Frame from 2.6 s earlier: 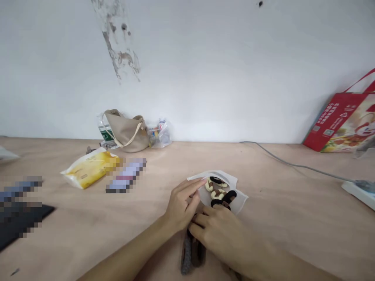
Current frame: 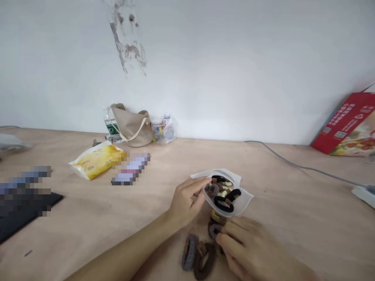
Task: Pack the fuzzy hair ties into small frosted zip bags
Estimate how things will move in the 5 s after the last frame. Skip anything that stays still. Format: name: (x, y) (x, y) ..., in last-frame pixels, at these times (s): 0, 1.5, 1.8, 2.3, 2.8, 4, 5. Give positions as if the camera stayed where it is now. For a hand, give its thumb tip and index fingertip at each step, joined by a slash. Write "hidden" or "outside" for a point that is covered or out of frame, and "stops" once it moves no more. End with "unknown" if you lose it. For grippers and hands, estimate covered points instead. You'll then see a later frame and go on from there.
brown fuzzy hair tie: (204, 261) (200, 250) (218, 189) (222, 186) hidden hidden hidden
dark brown fuzzy hair tie: hidden (214, 226) (214, 226) (207, 223) (220, 185) hidden hidden
olive fuzzy hair tie: (218, 217) (218, 217) (218, 217) (213, 216) (215, 196) (215, 197) hidden
olive fuzzy hair tie: (249, 267) (249, 267) (249, 267) (249, 267) (249, 267) (250, 266) (216, 191)
right hand: (226, 241)/(225, 251) (201, 261)/(207, 270) (226, 222)/(218, 224) (204, 240)/(211, 250) (228, 219)/(221, 223) (256, 267)/(246, 268) (252, 201)/(234, 195)

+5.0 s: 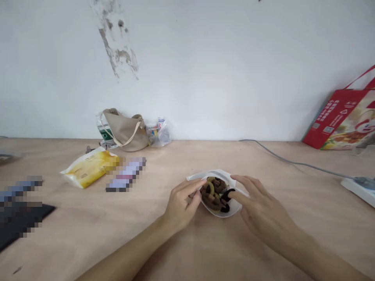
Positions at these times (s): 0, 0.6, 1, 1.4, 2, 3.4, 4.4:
frosted zip bag: (218, 192) (214, 202) (216, 195) (243, 188) (218, 217) (215, 212) (216, 209)
left hand: (197, 191)/(209, 181) (189, 177)/(196, 181) (189, 184)/(186, 170) (192, 186)/(190, 192) (187, 192)/(191, 178) (221, 229)/(218, 195) (248, 257)/(248, 245)
right hand: (246, 200)/(229, 195) (245, 195)/(257, 207) (256, 184)/(250, 183) (193, 188)/(189, 187) (254, 215)/(244, 195) (218, 237)/(217, 195) (260, 229)/(248, 219)

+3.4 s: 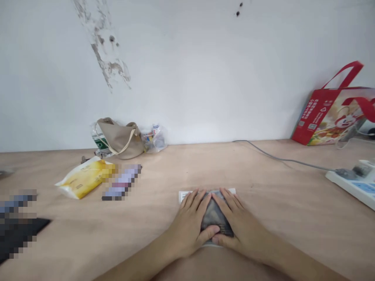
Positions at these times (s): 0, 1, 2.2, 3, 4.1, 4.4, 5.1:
frosted zip bag: (210, 214) (210, 210) (221, 212) (218, 220) (221, 212) (216, 189) (205, 164)
left hand: (216, 230)/(212, 196) (241, 254)/(241, 243) (207, 205)/(209, 211) (185, 190)/(182, 198) (190, 206)/(199, 215) (189, 187)/(194, 190) (197, 168)/(197, 171)
right hand: (213, 238)/(212, 196) (251, 226)/(242, 218) (247, 214)/(240, 210) (249, 206)/(250, 211) (246, 211)/(243, 218) (240, 188)/(241, 195) (214, 184)/(207, 181)

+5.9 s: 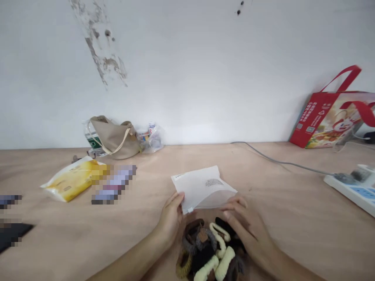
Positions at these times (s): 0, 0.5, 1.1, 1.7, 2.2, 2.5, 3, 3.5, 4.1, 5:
frosted zip bag: (204, 190) (206, 190) (215, 196) (214, 194) (211, 196) (209, 190) (213, 191) stops
black fuzzy hair tie: hidden (238, 246) (238, 246) (237, 247) (220, 198) (213, 185) (213, 185) (213, 185) (213, 185) hidden
black fuzzy hair tie: (224, 226) (224, 226) (224, 226) (224, 226) (224, 226) (224, 226) (229, 204) (215, 191) (215, 191) hidden
black fuzzy hair tie: (202, 258) (202, 258) (202, 258) (202, 258) (202, 258) (202, 258) (202, 258) (200, 260) (215, 194) (215, 194)
left hand: (186, 194)/(189, 191) (182, 189)/(176, 187) (194, 211)/(201, 208) (192, 201)/(197, 198) (195, 206)/(203, 202) (191, 202)/(200, 199) (192, 208)/(203, 206) (192, 209)/(203, 208) stops
right hand: (226, 215)/(218, 214) (233, 202)/(225, 188) (235, 203)/(226, 186) (250, 254)/(241, 256) (240, 210)/(237, 208) (239, 225)/(225, 228) (240, 216)/(234, 218) (217, 259)/(198, 259) (224, 251)/(221, 261) (237, 202)/(239, 197)

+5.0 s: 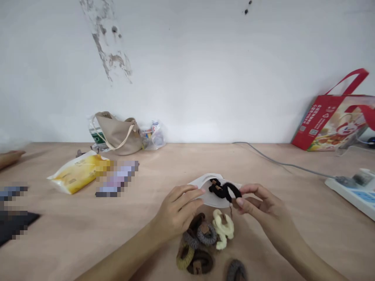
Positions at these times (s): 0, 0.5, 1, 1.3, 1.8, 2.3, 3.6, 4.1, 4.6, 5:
black fuzzy hair tie: (232, 192) (224, 191) stops
cream fuzzy hair tie: (219, 219) (219, 219) (224, 222) (221, 208) (231, 225) (222, 215) (211, 221) stops
cream fuzzy hair tie: (228, 226) (228, 226) (228, 226) (228, 226) (228, 226) (228, 226) (228, 226) (220, 231) (224, 245) (220, 206)
left hand: (195, 206)/(204, 205) (194, 205)/(204, 205) (194, 205)/(204, 205) (196, 206)/(205, 206) (197, 208)/(205, 209) (198, 208)/(204, 209) (202, 206)/(201, 209) (204, 210)/(199, 212) stops
right hand: (238, 200)/(240, 195) (227, 227)/(221, 230) (233, 231)/(222, 230) (233, 218)/(227, 217) (227, 226)/(223, 232) (233, 225)/(223, 229) (228, 228)/(218, 224) (225, 234)/(214, 234) (229, 269)/(223, 265) (236, 228)/(220, 225)

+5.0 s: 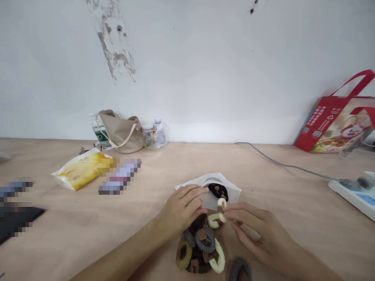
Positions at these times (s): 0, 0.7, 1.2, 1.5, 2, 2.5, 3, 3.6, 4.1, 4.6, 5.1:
frosted zip bag: (213, 190) (217, 192) (215, 190) (219, 194) (223, 195) (222, 193) (221, 196) (222, 197) (220, 197) stops
cream fuzzy hair tie: (216, 220) (225, 227) (203, 187) (207, 189) hidden hidden hidden hidden hidden hidden hidden
cream fuzzy hair tie: (222, 205) (216, 194) (213, 193) (214, 192) (214, 196) stops
cream fuzzy hair tie: (217, 258) (217, 258) (217, 258) (217, 258) (213, 263) (223, 245) (234, 225) stops
gray fuzzy hair tie: (205, 239) (205, 239) (205, 239) (205, 239) (206, 239) (228, 205) (224, 209) stops
left hand: (208, 210)/(201, 211) (206, 207)/(202, 209) (197, 195)/(196, 200) (202, 201)/(201, 204) (207, 207)/(205, 210) (207, 209)/(204, 211) (209, 211)/(205, 214) (209, 215)/(204, 217) (210, 219)/(204, 221) (209, 217)/(205, 220) (207, 210)/(204, 213)
right hand: (238, 228)/(222, 224) (234, 234)/(225, 235) (240, 228)/(224, 224) (224, 244)/(208, 238) (212, 252)/(205, 248) (224, 233)/(210, 231) (190, 279)/(196, 247) (198, 268)/(200, 252) (203, 267)/(198, 254) (203, 266)/(200, 252) (201, 263)/(205, 260)

